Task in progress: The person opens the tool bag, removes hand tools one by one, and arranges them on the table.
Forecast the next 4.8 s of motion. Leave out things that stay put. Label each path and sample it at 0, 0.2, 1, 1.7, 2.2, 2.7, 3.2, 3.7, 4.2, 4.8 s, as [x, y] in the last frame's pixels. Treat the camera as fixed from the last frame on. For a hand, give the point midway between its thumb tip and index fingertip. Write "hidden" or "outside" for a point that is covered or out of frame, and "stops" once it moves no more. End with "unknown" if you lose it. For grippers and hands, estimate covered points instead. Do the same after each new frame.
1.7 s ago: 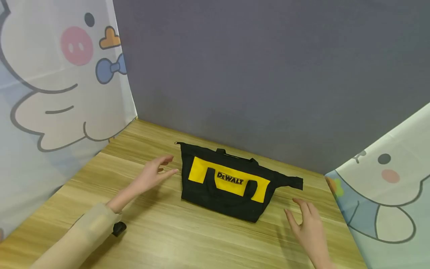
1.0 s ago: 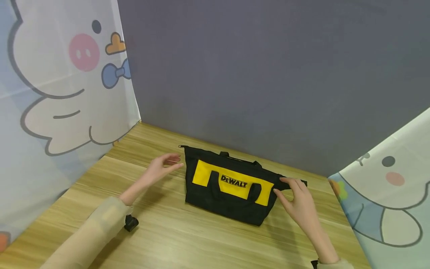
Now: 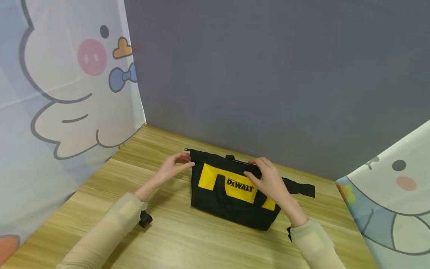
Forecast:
right hand: [247, 171] [241, 168] [219, 161] [204, 155] [193, 153] [185, 153] [184, 153] [187, 150] [191, 151] [191, 150]

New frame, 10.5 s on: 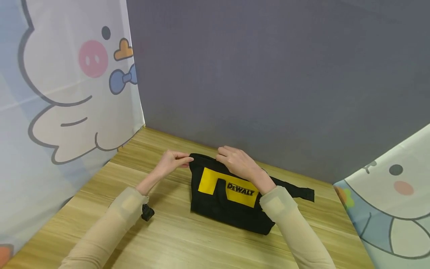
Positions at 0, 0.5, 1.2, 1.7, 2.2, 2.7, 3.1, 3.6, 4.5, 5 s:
right hand: [220, 162] [224, 163] [233, 166] [236, 167] [240, 167] [247, 170] [252, 172] [256, 174] [263, 176] [268, 177]

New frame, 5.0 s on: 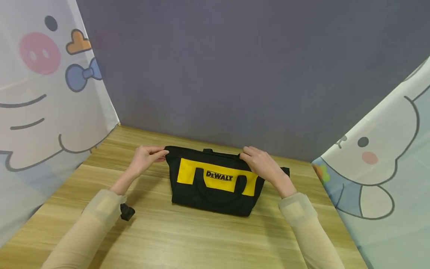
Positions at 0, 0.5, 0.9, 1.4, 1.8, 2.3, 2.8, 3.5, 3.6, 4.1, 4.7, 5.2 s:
right hand: [243, 161] [248, 161] [250, 162] [260, 162] [267, 165] [269, 165] [275, 167] [282, 170] [284, 170] [291, 173] stops

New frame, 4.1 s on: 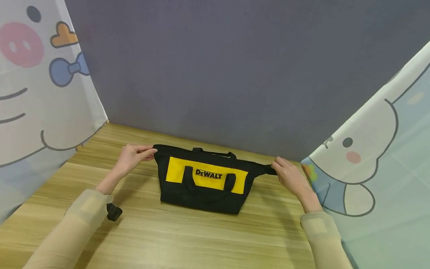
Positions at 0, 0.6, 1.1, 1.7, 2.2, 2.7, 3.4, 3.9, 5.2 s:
left hand: [150, 150] [151, 151] [151, 151] [151, 150] [151, 150] [152, 149] [163, 149] [169, 144] [175, 144]
right hand: [279, 171] [281, 172] [280, 172] [276, 173] [275, 169] [259, 167] [227, 163] [218, 160] [204, 166]

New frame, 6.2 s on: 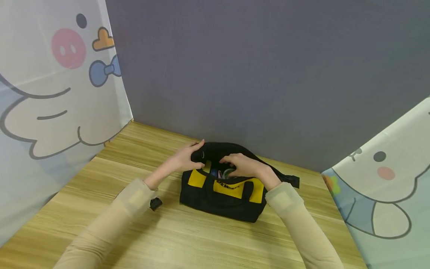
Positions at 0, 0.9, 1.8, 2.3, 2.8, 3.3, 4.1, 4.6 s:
white tape roll: [229, 174] [229, 174] [225, 176] [225, 176] [224, 174] [223, 172] [223, 168] [225, 165]
left hand: [202, 153] [206, 162] stops

